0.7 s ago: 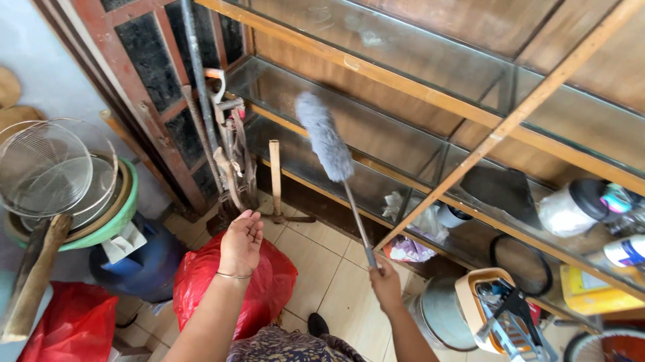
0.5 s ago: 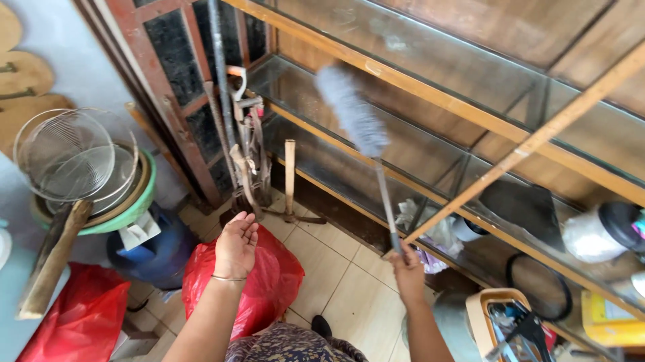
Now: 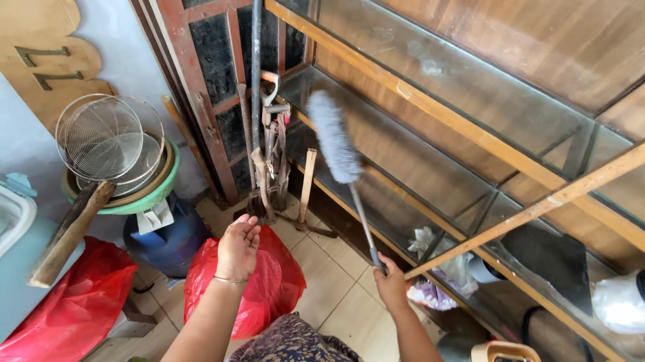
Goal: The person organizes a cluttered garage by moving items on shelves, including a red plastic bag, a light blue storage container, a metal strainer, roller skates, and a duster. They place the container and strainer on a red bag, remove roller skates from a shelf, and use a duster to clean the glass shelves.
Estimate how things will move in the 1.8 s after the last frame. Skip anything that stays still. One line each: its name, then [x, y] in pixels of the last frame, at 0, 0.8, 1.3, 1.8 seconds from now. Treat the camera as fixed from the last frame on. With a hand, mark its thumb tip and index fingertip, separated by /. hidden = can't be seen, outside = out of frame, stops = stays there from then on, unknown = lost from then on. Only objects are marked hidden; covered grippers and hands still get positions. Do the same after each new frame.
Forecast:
grey fluffy duster: [346, 171] [337, 128] [306, 131] [322, 146]
left hand: [241, 223]/[245, 215] [189, 236]/[191, 226] [162, 258]/[158, 251] [195, 235]/[193, 227]
right hand: [376, 270]/[379, 255] [374, 219]/[378, 204] [366, 198]/[369, 184] [373, 222]/[375, 209]

